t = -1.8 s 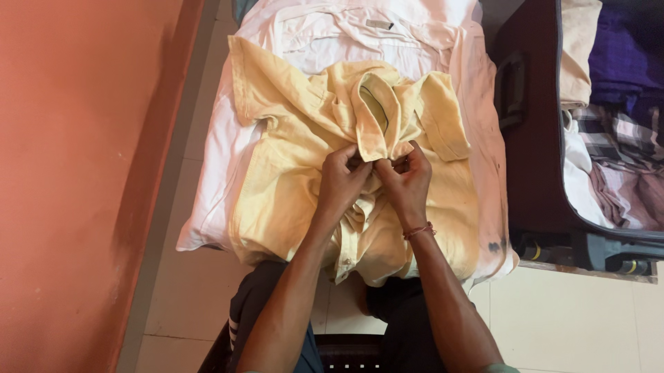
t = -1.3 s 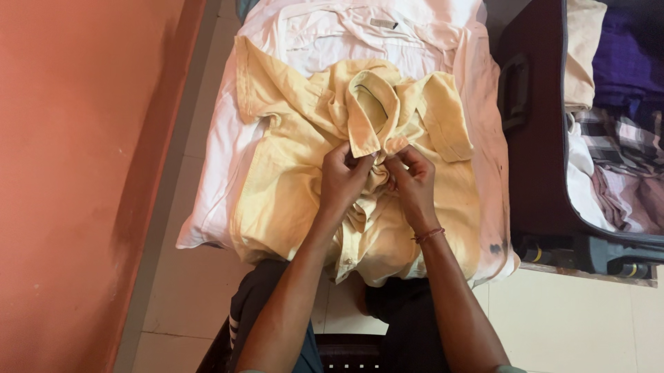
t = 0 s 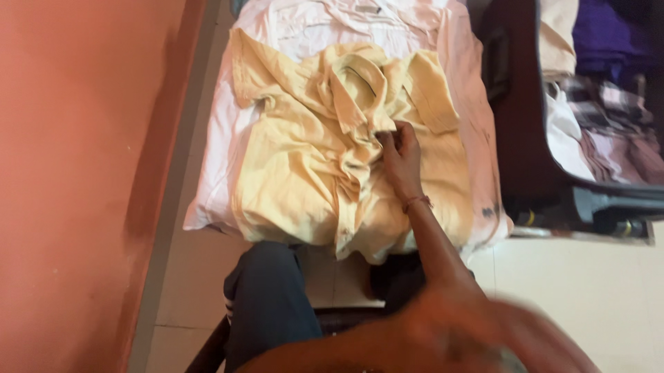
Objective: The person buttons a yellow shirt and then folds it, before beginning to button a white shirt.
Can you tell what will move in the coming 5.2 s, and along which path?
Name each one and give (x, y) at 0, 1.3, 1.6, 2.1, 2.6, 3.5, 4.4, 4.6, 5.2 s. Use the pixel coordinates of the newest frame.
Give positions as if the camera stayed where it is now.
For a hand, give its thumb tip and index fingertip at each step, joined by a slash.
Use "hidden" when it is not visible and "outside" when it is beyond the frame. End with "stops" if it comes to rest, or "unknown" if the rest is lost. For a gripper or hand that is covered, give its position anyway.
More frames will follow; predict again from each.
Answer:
yellow short-sleeved shirt: (351, 155) (361, 198) (361, 198) (369, 164) (370, 176) (363, 180) (375, 171) (380, 186) (350, 283)
left hand: (488, 313)/(495, 317) (311, 161)/(307, 152) (299, 102)/(308, 79) (296, 67)/(292, 60) (252, 82)/(250, 64) (317, 131)/(316, 117) (287, 55)/(272, 46) (277, 49)/(261, 27) (253, 355)/(256, 324)
right hand: (384, 133)/(385, 126) (418, 185)/(420, 176) (423, 111)/(428, 90) (450, 71)/(450, 62) (512, 77)/(514, 66) (435, 136)/(440, 124) (499, 63)/(506, 63) (516, 74)/(525, 65) (475, 330)/(470, 314)

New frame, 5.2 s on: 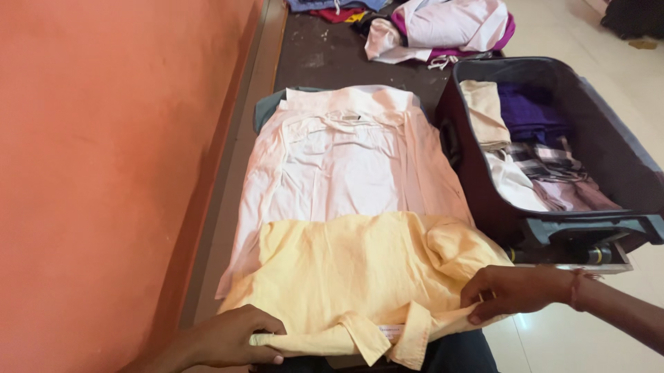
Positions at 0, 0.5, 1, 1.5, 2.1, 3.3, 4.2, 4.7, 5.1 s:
yellow short-sleeved shirt: (355, 282) (354, 177) (354, 150) (354, 208) (363, 213) (348, 212) (359, 209) (352, 208) (352, 201)
left hand: (280, 354)/(281, 337) (279, 105)/(277, 97) (281, 65)/(270, 59) (289, 170)/(272, 149) (277, 243)/(268, 241) (426, 317)/(433, 300) (488, 276)/(460, 271) (460, 250)/(448, 235) (429, 264)/(414, 237)
right hand: (472, 317)/(470, 311) (445, 103)/(438, 96) (411, 48)/(416, 45) (399, 165)/(409, 142) (432, 244)/(443, 225) (431, 228)/(435, 207) (452, 115)/(469, 81) (443, 105)/(452, 73) (442, 90)/(448, 54)

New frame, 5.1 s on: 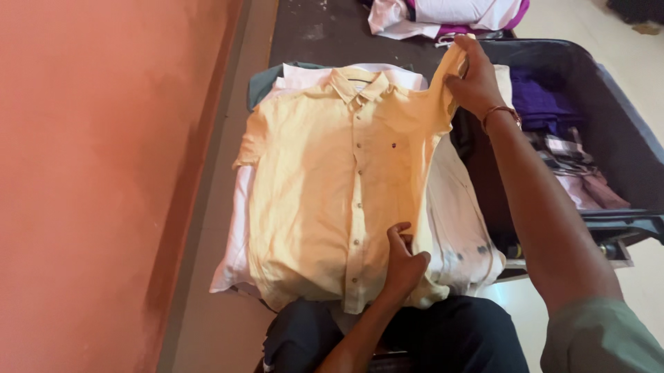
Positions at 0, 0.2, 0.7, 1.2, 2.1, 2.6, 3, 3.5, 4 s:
yellow short-sleeved shirt: (348, 189) (333, 194) (342, 188) (338, 189) (342, 185) (329, 172) (330, 187) (324, 206) (333, 211)
left hand: (423, 254)/(409, 227) (407, 271)/(406, 255) (392, 296)/(381, 284) (395, 299)/(383, 289) (380, 286)/(368, 291) (368, 290)/(353, 287) (355, 309)/(346, 304) (314, 282)/(311, 281) (262, 257)/(248, 262)
right hand: (446, 77)/(456, 38) (415, 73)/(425, 31) (456, 104)/(462, 90) (418, 108)/(429, 103) (373, 83)/(379, 83) (405, 130)/(417, 119) (396, 198)/(401, 179) (407, 229)/(411, 216) (339, 142)/(340, 137)

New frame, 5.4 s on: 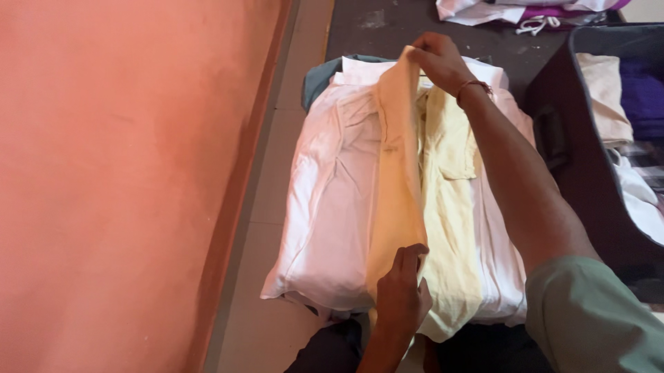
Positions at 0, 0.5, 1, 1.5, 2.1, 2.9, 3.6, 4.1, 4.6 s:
yellow short-sleeved shirt: (420, 197) (419, 193) (424, 196) (416, 207) (418, 208) (470, 342) outside (440, 255) (414, 207)
left hand: (422, 276)/(422, 250) (439, 283)/(436, 260) (409, 259)/(399, 249) (365, 279)/(350, 263) (376, 288)/(358, 279) outside outside (379, 274)/(408, 261) (373, 183)/(365, 168)
right hand: (410, 55)/(413, 58) (418, 88)/(417, 69) (399, 162)/(408, 135) (382, 349)/(388, 298) (435, 317)/(457, 300) outside outside (520, 288)/(491, 261) (477, 192)/(497, 174)

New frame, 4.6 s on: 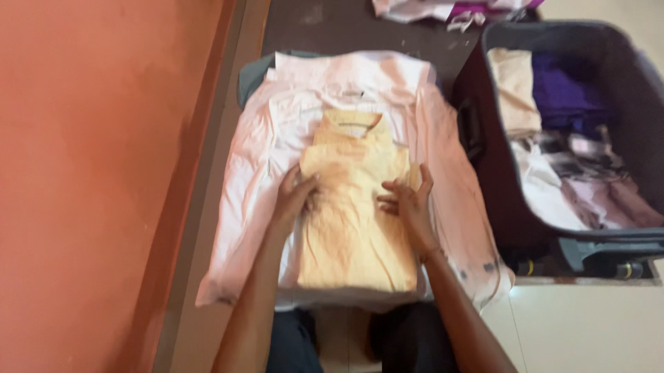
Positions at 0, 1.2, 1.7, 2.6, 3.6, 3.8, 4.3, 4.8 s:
yellow short-sleeved shirt: (355, 205) (362, 241) (363, 246) (394, 282) (369, 227) (369, 208) (374, 224) (374, 222)
left hand: (315, 184)/(311, 172) (321, 299)/(311, 278) (319, 296)/(313, 277) (360, 330)/(389, 306) (359, 250)/(353, 240) (350, 232)/(327, 211) (370, 267)/(354, 237) (366, 259)/(352, 231)
right hand: (400, 186)/(421, 171) (417, 303)/(430, 284) (370, 332)/(366, 305) (450, 358)/(431, 341) (378, 199)/(380, 193) (376, 189)/(377, 169) (359, 226)/(359, 199) (364, 223)/(369, 193)

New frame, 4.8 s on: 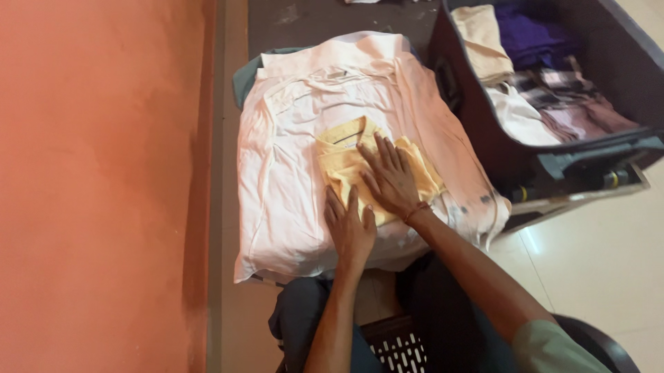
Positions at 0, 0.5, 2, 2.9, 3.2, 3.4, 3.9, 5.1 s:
yellow short-sleeved shirt: (371, 172) (378, 176) (511, 83) (524, 121) (528, 120) (527, 121) (527, 113) (535, 130)
left hand: (370, 206)/(353, 185) (359, 208)/(341, 189) (326, 186)/(352, 170) (312, 210)/(321, 204) (329, 208)/(325, 201) (354, 216)/(337, 203) (353, 218)/(336, 203) (234, 259)/(227, 254)
right hand: (362, 175)/(362, 146) (377, 234)/(375, 193) (593, 12)/(553, 34) (474, 109)/(475, 108) (475, 135)/(467, 113) (462, 153)/(452, 135) (464, 147)/(459, 137) (485, 227)/(496, 221)

